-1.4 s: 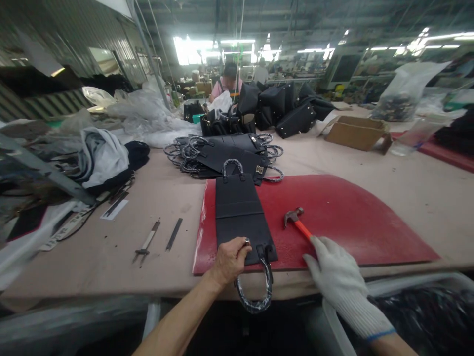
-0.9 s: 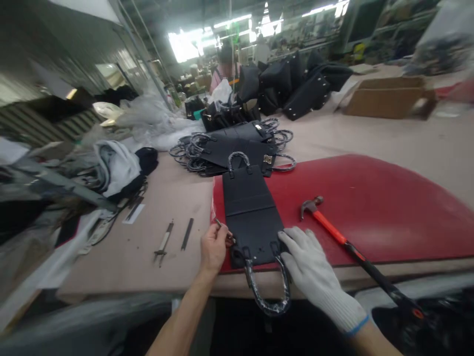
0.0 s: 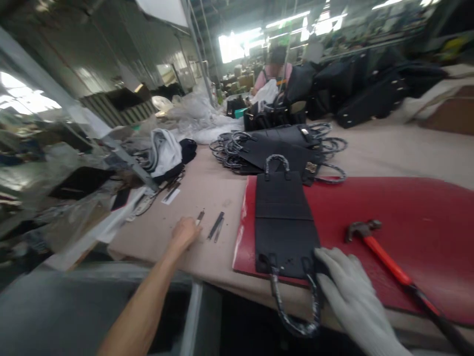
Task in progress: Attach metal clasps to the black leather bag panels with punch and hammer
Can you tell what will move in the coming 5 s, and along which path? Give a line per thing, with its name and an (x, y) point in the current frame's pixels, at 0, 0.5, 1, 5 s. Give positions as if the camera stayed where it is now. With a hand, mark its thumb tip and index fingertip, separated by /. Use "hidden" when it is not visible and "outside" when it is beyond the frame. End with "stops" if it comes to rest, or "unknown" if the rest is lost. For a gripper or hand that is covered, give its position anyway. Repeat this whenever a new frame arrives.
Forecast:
T-shaped metal punch: (199, 219) (200, 213) (282, 237) (205, 225)
left hand: (199, 229)/(195, 230) (206, 219)/(203, 220) (290, 240)/(282, 237) (260, 215)/(264, 212)
right hand: (324, 274)/(315, 253) (329, 282)/(320, 253) (330, 282)/(312, 261) (381, 262)/(386, 246)

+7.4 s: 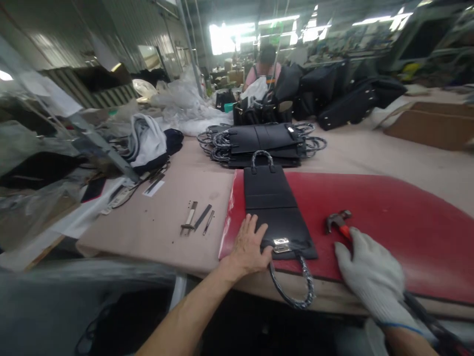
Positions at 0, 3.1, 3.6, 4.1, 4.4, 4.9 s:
left hand: (269, 252)/(267, 225) (271, 250)/(263, 225) (270, 250)/(264, 227) (275, 250)/(271, 222) (277, 249)/(273, 224) (203, 211)/(194, 212)

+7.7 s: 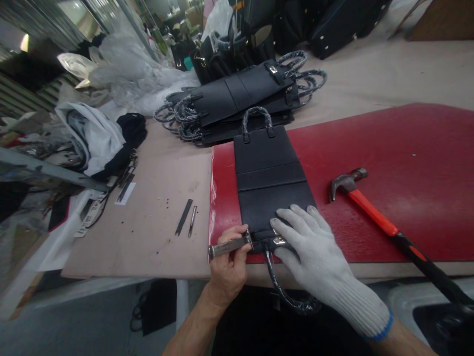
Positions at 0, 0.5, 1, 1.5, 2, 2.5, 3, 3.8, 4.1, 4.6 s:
claw hammer with orange and black handle: (389, 227) (389, 227) (389, 227) (389, 227) (389, 227) (389, 227) (392, 229) outside (354, 259) hidden
T-shaped metal punch: (229, 246) (227, 241) (229, 235) (240, 230) (243, 238) (248, 234) (244, 234) (241, 236) (243, 235) (249, 235)
left hand: (244, 242)/(244, 237) (244, 243)/(248, 237) (245, 244)/(248, 236) (249, 239)/(255, 233) (250, 240)/(256, 239) (252, 237)/(257, 232) (253, 236)/(259, 230) (252, 236)/(257, 234) (252, 236)/(257, 233) (255, 238)/(260, 234)
right hand: (282, 242)/(273, 222) (283, 242)/(271, 222) (283, 241)/(272, 222) (282, 242)/(272, 223) (281, 242)/(273, 223) (281, 245)/(272, 225) (405, 248)/(409, 234) outside/(428, 254) (357, 280)/(354, 289) unknown

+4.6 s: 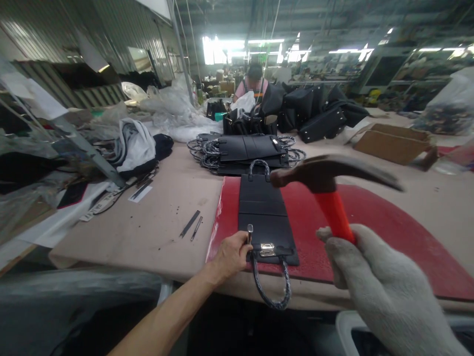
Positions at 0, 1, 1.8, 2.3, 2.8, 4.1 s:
claw hammer with orange and black handle: (341, 225) (336, 249) (335, 257) stops
T-shaped metal punch: (250, 234) (247, 237) (243, 253) (258, 236) (269, 239) (272, 237)
left hand: (248, 247)/(252, 244) (247, 246)/(251, 244) (248, 250)/(249, 248) (270, 241)/(272, 238) (279, 246)/(283, 245) (282, 246)/(284, 245)
right hand: (324, 241)/(319, 247) (340, 255)/(339, 254) (292, 261)/(292, 248) (291, 262)/(292, 248) (292, 262)/(293, 248) (301, 271)/(293, 262)

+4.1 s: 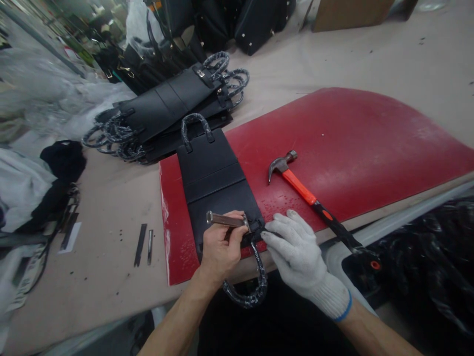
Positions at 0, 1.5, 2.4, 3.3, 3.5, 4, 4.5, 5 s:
claw hammer with orange and black handle: (312, 201) (341, 205) (469, 237) (312, 201) stops
T-shaped metal punch: (227, 221) (253, 220) (251, 219) (247, 221) (235, 221) (106, 244) (107, 264) (107, 264)
left hand: (242, 224)/(245, 221) (252, 226)/(258, 228) (252, 226)/(256, 227) (254, 230)/(261, 226) (241, 224)/(247, 219) (119, 246)/(117, 259) (196, 242)/(197, 240) (203, 251)/(215, 248)
right hand: (273, 241)/(262, 236) (339, 217)/(331, 217) unknown

